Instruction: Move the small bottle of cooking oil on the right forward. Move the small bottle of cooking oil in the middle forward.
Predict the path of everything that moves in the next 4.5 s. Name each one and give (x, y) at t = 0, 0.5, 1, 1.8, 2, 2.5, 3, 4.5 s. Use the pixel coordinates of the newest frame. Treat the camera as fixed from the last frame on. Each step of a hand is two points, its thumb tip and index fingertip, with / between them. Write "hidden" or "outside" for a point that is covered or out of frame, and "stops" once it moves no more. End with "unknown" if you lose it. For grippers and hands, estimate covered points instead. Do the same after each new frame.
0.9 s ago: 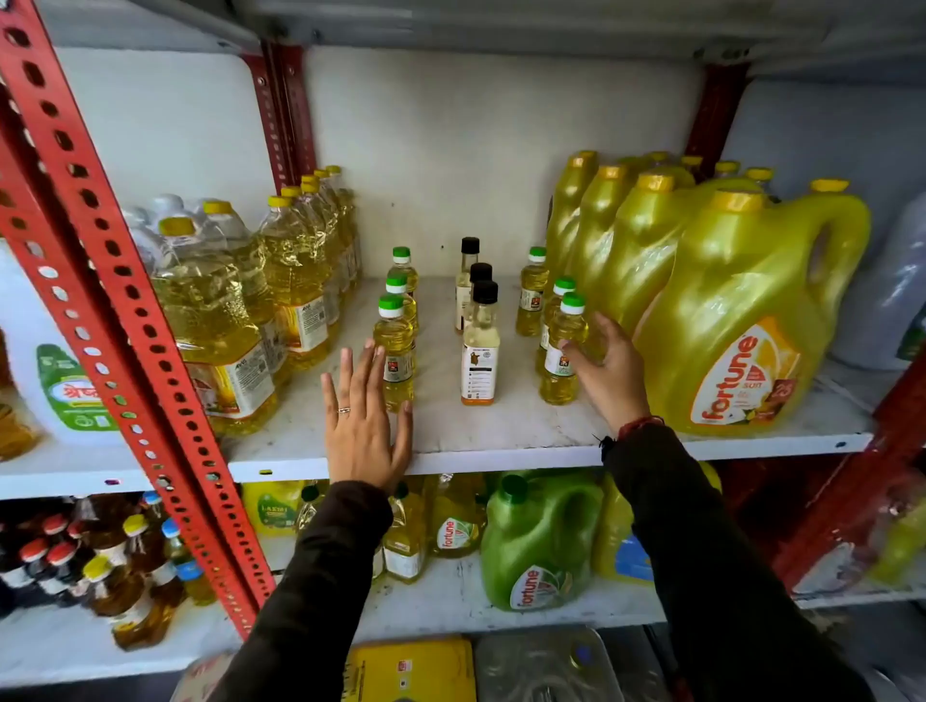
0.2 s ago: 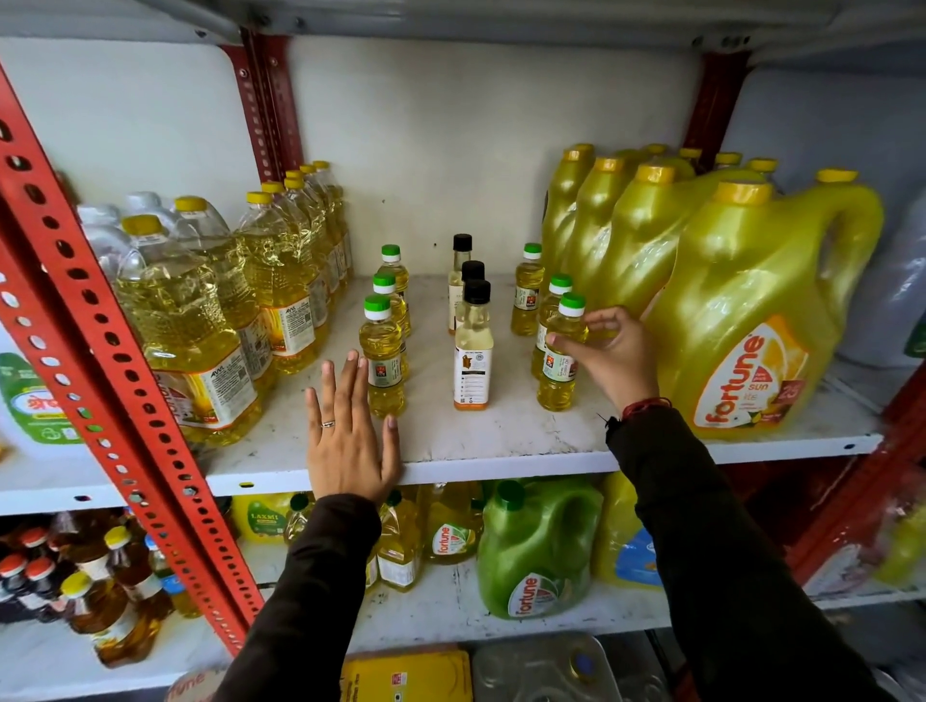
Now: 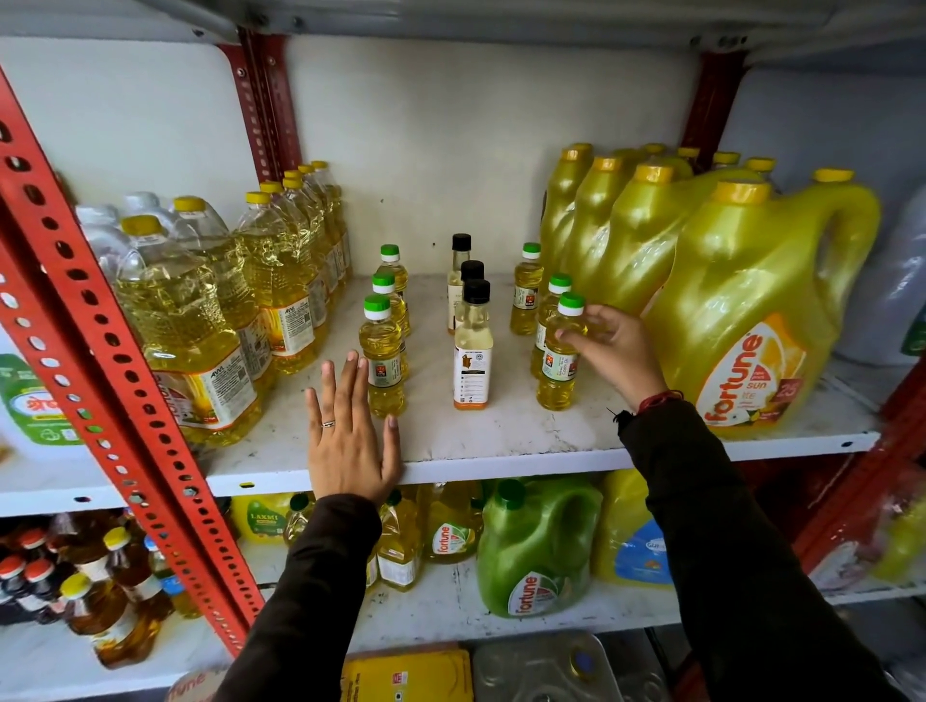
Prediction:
small green-capped oil bottle: (561, 355) (560, 352) (586, 378) (596, 384) stops
small black-capped oil bottle: (473, 350) (473, 350) (473, 350) (473, 350) (473, 350) (471, 350) (474, 350) (487, 387)
right hand: (555, 332)/(571, 310) (547, 340)/(571, 314) (577, 365)/(595, 336) (583, 373)/(631, 320) (589, 335)/(635, 283) (465, 339)/(476, 317) (461, 330)/(492, 316) (476, 364)/(484, 349)

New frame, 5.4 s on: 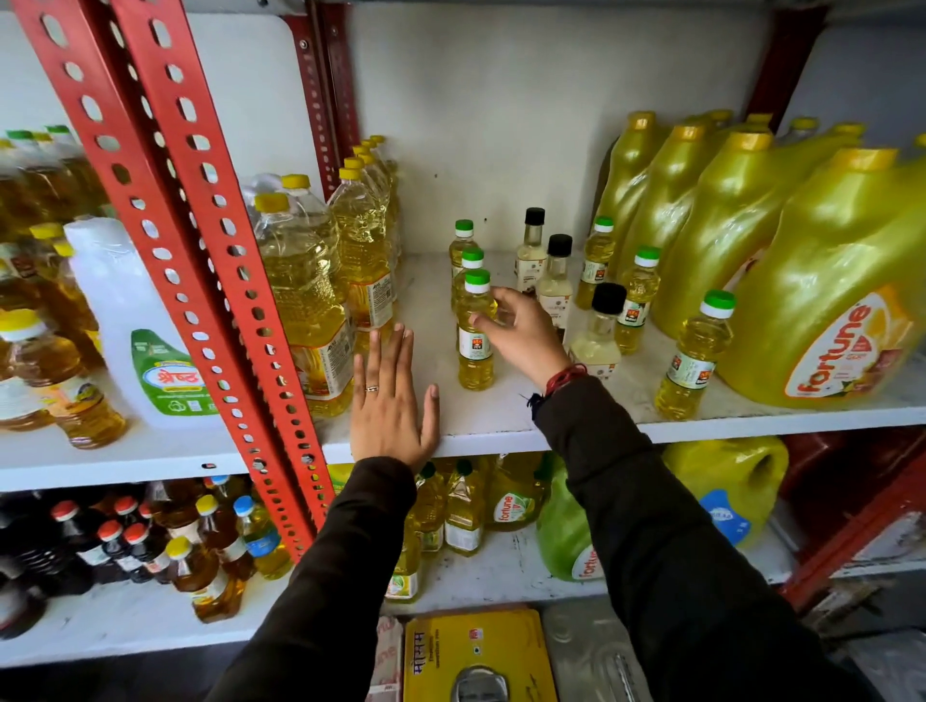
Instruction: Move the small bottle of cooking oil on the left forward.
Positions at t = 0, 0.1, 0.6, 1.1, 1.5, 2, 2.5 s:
small green-capped oil bottle: (476, 331) (474, 332) (476, 333) (473, 334) (478, 353) (479, 369) (480, 369)
right hand: (471, 320)/(481, 295) (467, 323)/(479, 299) (460, 308)/(491, 286) (453, 316)/(480, 298) (464, 333)/(483, 310) (464, 349)/(483, 323) (461, 351)/(482, 324)

